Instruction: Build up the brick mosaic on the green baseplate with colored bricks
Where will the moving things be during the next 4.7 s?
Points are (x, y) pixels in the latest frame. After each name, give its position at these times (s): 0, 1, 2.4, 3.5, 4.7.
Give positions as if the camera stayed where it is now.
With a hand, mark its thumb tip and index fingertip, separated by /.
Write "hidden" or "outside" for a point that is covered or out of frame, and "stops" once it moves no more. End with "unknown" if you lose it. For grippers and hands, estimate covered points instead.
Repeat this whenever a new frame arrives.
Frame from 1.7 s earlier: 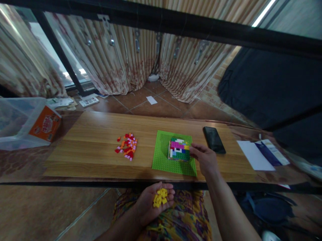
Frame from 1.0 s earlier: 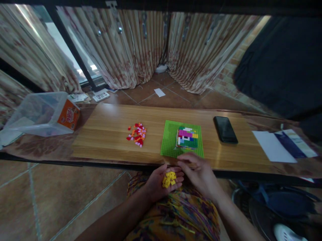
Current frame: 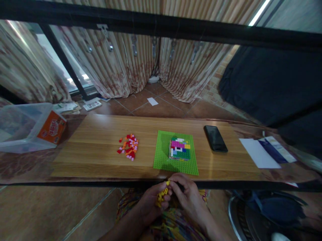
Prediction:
small yellow brick: (168, 183) (188, 147) hidden hidden hidden
small yellow brick: hidden hidden hidden (171, 188) (188, 147)
left hand: (166, 184)/(170, 187) (166, 184)/(170, 188) (161, 177)/(172, 186) (169, 187)/(171, 194) (167, 186)/(169, 193)
right hand: (172, 183)/(169, 188) (191, 149)/(190, 149) (164, 199)/(158, 194) (171, 189)/(169, 189) (192, 153)/(189, 151)

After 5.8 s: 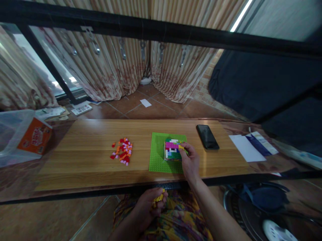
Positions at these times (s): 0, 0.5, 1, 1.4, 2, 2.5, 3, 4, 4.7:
small yellow brick: hidden hidden (165, 193) (165, 191) (185, 159) (184, 149) (183, 150) (182, 150) hidden
left hand: (162, 189)/(166, 196) (163, 192)/(167, 198) (164, 192)/(165, 199) (164, 190)/(164, 200) (166, 191)/(168, 193) (165, 192)/(167, 195) (166, 192)/(169, 196) (167, 192)/(169, 196) (159, 185)/(165, 183)
right hand: (181, 149)/(180, 146) (172, 181)/(167, 175) (167, 193)/(160, 192) (169, 193)/(162, 193) (186, 163)/(183, 160) (186, 152)/(185, 150) (185, 153)/(185, 150) (184, 151)/(186, 150) (176, 181)/(173, 179)

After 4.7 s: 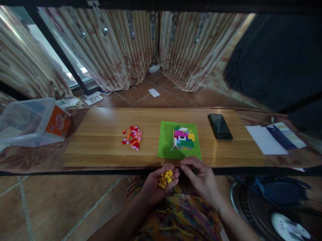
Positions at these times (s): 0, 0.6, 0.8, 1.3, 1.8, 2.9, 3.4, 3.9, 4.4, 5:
handful of yellow bricks: (166, 179) (167, 180) (167, 185) (167, 184) (166, 182) (167, 182) (164, 178) (164, 179) (165, 183) (166, 183)
small yellow brick: hidden hidden hidden (175, 173) (193, 139) (192, 138) hidden hidden hidden hidden
small yellow brick: hidden hidden hidden hidden hidden hidden hidden hidden (195, 145) (192, 140)
left hand: (168, 169)/(173, 167) (168, 170)/(173, 167) (171, 174)/(174, 175) (173, 173)/(174, 178) (171, 173)/(174, 177) (170, 172)/(173, 177) (163, 166)/(171, 166) (164, 166)/(173, 166) (170, 173)/(175, 174) (171, 173)/(175, 175)
right hand: (184, 166)/(182, 164) (175, 174)/(170, 169) (177, 174)/(172, 172) (176, 175)/(171, 177) (195, 142)/(194, 140) (192, 139)/(194, 137) (176, 178)/(172, 176) (172, 182)/(168, 182) (199, 147)/(197, 146) (195, 142)/(194, 141)

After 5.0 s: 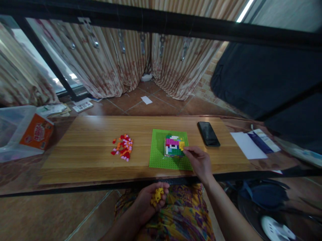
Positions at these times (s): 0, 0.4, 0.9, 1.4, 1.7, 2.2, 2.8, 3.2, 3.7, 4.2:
small yellow brick: hidden hidden hidden hidden hidden (160, 193) (181, 150) (180, 149) stops
left hand: (163, 185)/(168, 186) (162, 185)/(167, 187) (162, 185)/(167, 186) (155, 178)/(164, 178) (155, 178)/(165, 179) (157, 180)/(165, 179) (158, 181)/(164, 180) stops
right hand: (185, 151)/(184, 150) (185, 150)/(185, 149) (184, 149)/(185, 149) (171, 186)/(168, 185) (158, 205)/(156, 203) (164, 195)/(158, 192) (184, 153)/(179, 152) (182, 150)/(176, 147) (182, 150)/(182, 146) (182, 147)/(183, 145)

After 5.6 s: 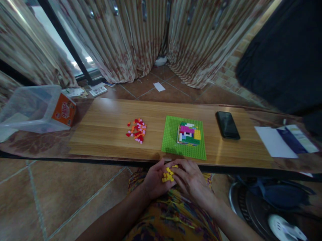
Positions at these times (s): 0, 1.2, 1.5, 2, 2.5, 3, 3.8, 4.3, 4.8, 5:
small yellow brick: hidden hidden hidden hidden hidden hidden (183, 161) (202, 149) (201, 144) (198, 140)
left hand: (166, 160)/(179, 161) (170, 163)/(179, 166) (170, 164)/(179, 167) (170, 164)/(179, 166) (167, 161)/(178, 166) (165, 160)/(178, 163) (170, 165)/(179, 167) stops
right hand: (176, 176)/(170, 170) (202, 141)/(200, 141) (200, 141)/(200, 140) (200, 139)/(200, 139) (200, 149)/(200, 147) (171, 178)/(164, 174) (187, 163)/(181, 158) (202, 150)/(204, 145) (204, 146)/(199, 141) (203, 144)/(197, 140)

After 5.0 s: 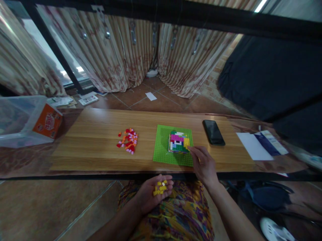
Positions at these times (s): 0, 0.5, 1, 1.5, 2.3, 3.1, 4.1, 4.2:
left hand: (162, 176)/(170, 178) (162, 176)/(170, 178) (161, 176)/(171, 178) (162, 175)/(170, 178) (156, 169)/(171, 172) stops
right hand: (192, 152)/(187, 148) (192, 153)/(186, 148) (190, 151)/(189, 147) (189, 150)/(190, 147) (168, 183)/(162, 182) (169, 181)/(165, 182) (187, 147)/(185, 146) (186, 147)/(185, 146)

